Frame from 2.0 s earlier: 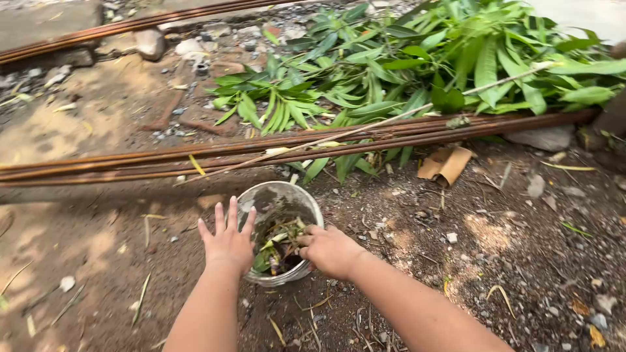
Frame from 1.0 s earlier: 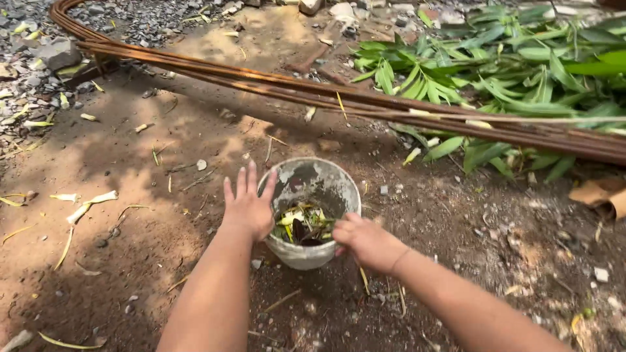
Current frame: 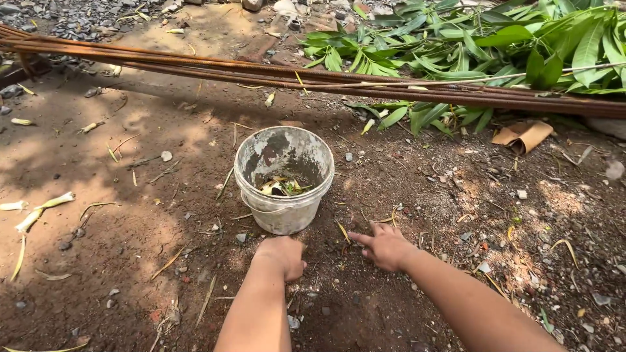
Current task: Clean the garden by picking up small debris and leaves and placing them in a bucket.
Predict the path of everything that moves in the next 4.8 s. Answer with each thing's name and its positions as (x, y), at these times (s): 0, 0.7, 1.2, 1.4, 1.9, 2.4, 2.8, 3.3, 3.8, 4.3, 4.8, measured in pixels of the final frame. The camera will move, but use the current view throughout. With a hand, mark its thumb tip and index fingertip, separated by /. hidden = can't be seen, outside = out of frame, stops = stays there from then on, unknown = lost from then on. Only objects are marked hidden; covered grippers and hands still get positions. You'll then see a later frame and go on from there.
short narrow yellow leaf: (343, 232) (348, 240) (365, 143) hidden hidden hidden hidden hidden hidden hidden hidden
thin curved dry stalk: (383, 220) (383, 220) (383, 220) (383, 220) (383, 220) (383, 220) (383, 220) (383, 220) (362, 225) hidden hidden
left hand: (302, 267)/(298, 255) (214, 315)/(222, 290) (209, 306)/(217, 280) (223, 291)/(223, 247) (225, 271)/(223, 229) (220, 269)/(219, 229) (217, 268)/(216, 230) (217, 267)/(214, 227) (209, 276)/(204, 236) (160, 327)/(149, 290) (86, 351)/(76, 309)
right hand: (359, 252)/(348, 234) (352, 269)/(353, 255) (363, 177)/(362, 160) (330, 166)/(320, 153) (393, 253)/(378, 245) (394, 256)/(380, 247) (363, 161)/(353, 147) (384, 210)/(360, 195) (389, 243)/(371, 234) (317, 175)/(300, 159) (180, 280)/(132, 271)

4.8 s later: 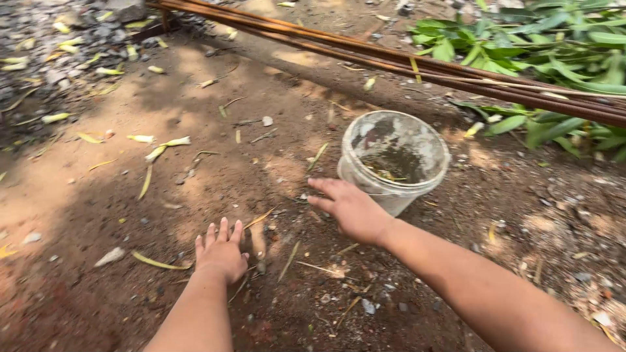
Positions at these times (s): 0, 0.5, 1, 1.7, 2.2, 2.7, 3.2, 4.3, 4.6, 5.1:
dirty white plastic bucket: (393, 161) (393, 161) (394, 152) (301, 166) (232, 131) (220, 135) (220, 135) (242, 155) (245, 147) (237, 119)
left hand: (245, 254)/(238, 220) (161, 268)/(159, 231) (217, 219)/(213, 185) (155, 226)/(176, 194) (114, 214)/(141, 177) (197, 277)/(186, 254) (202, 271)/(177, 279) (215, 181)/(206, 157) (199, 180)/(197, 144) (164, 177)/(162, 145)
right hand: (343, 214)/(310, 196) (299, 211)/(280, 192) (363, 156)/(362, 123) (289, 194)/(279, 154) (240, 166)/(220, 129) (184, 177)/(165, 173) (214, 211)/(188, 202) (231, 168)/(229, 162) (242, 202)/(249, 191) (237, 158)/(242, 153)

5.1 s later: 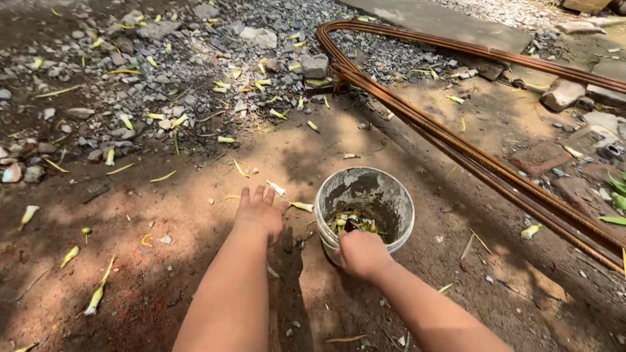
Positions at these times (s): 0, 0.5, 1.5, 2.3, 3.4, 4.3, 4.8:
dirty white plastic bucket: (364, 215) (336, 186) stops
white trumpet flower with green base: (302, 206) (302, 206) (273, 188) (257, 189) hidden hidden hidden
white trumpet flower with yellow tip: (277, 188) (277, 188) (277, 188) (277, 188) (238, 190) hidden hidden
long thin yellow-green leaf: (237, 257) (237, 257) (237, 257) (237, 257) (237, 257) (253, 271) (262, 278)
left hand: (269, 237)/(285, 202) (246, 221)/(246, 201) (248, 220)/(242, 207) (245, 229)/(240, 225) (229, 243)/(233, 218) (306, 202)/(308, 193) (213, 246)/(220, 223)
right hand: (341, 252)/(349, 248) (300, 229)/(299, 206) (283, 208)/(277, 197) (268, 210)/(266, 210) (268, 222)/(262, 217) (326, 192)/(334, 195) (260, 253)/(261, 249)

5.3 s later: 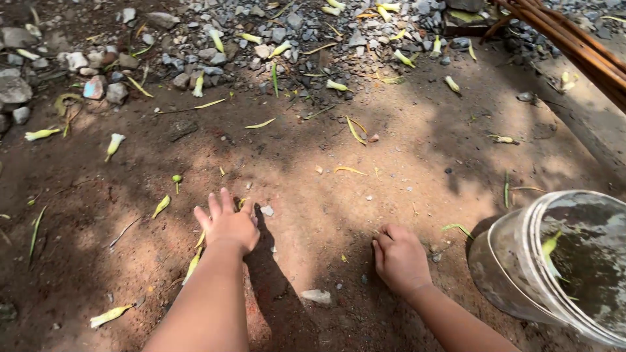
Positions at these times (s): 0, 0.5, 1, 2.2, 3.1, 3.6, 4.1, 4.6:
dirty white plastic bucket: (558, 266) (558, 266) (558, 266) (558, 266) (375, 163) (157, 279) (171, 259) (171, 259)
long thin yellow-green leaf: (346, 246) (305, 193) (360, 196) hidden hidden hidden hidden hidden
left hand: (254, 220)/(249, 197) (237, 249)/(216, 247) (241, 244)/(222, 249) outside (324, 177)/(289, 132) (114, 350)/(86, 337) (142, 240)/(108, 202) (244, 182)/(237, 156)
right hand: (374, 242)/(377, 241) (306, 223)/(306, 199) (354, 222)/(353, 201) outside (424, 250)/(410, 215) (236, 323)/(231, 310) (235, 232)/(197, 217) (273, 189)/(257, 167)

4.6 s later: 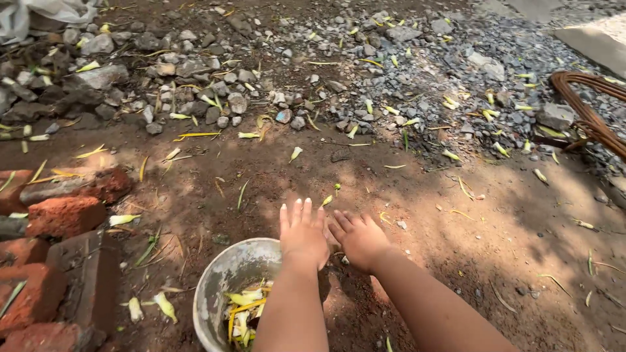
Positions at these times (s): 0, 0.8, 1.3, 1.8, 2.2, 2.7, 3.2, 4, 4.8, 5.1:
dirty white plastic bucket: (245, 298) (245, 298) (245, 298) (252, 271) (235, 199) (246, 196) (246, 196) (246, 196) (226, 159) (212, 150)
pale flower with browned end: hidden (335, 236) (325, 234) (300, 234) (266, 126) hidden hidden hidden hidden hidden
yellow-green flower bud: (327, 200) (327, 200) (327, 200) (327, 200) (327, 200) (327, 200) (311, 187) hidden hidden hidden
left hand: (325, 232)/(320, 209) (306, 215)/(307, 200) (223, 219)/(214, 196) (209, 225)/(210, 225) (185, 206)/(180, 212) (229, 187)/(195, 173) (244, 190)/(216, 175) (252, 214)/(227, 197) (202, 169)/(188, 148) (198, 168)/(185, 150)
right hand: (347, 243)/(334, 221) (362, 233)/(342, 231) (347, 237)/(331, 235) (318, 242)/(303, 242) (282, 151)/(269, 140) (308, 167)/(293, 156) (323, 204)/(315, 197) (284, 200)/(265, 185) (251, 197)/(244, 185) (241, 185)/(234, 172)

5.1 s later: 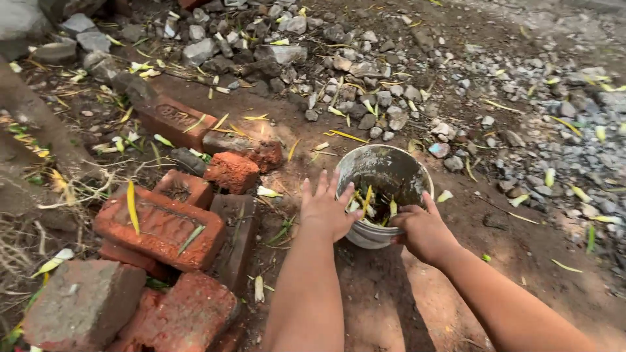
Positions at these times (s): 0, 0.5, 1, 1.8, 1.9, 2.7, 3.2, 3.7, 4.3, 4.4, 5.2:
dirty white plastic bucket: (381, 196) (406, 201) stops
short cream flower: (259, 288) (259, 288) (259, 288) (282, 294) hidden hidden hidden hidden hidden hidden hidden
narrow green leaf: (282, 231) (282, 231) (282, 231) (282, 231) (282, 231) (282, 231) (282, 231) (282, 231) (292, 232) (290, 221) hidden
left hand: (362, 210)/(352, 183) (328, 215)/(326, 186) (268, 248)/(263, 218) (279, 253)/(273, 224) (277, 252)/(270, 223) (282, 246)/(278, 217) (282, 243)/(275, 214) (280, 239)/(273, 212) (280, 236)/(275, 210) (280, 237)/(277, 210) (362, 210)/(365, 177)
right hand: (392, 243)/(388, 224) (369, 225)/(358, 197) (329, 261)/(327, 259) (311, 289)/(301, 280) (308, 292)/(300, 285) (365, 194)/(364, 183) (353, 206)/(335, 196) (328, 244)/(314, 238) (327, 243)/(319, 237) (326, 233)/(313, 224) (409, 177)/(404, 163)

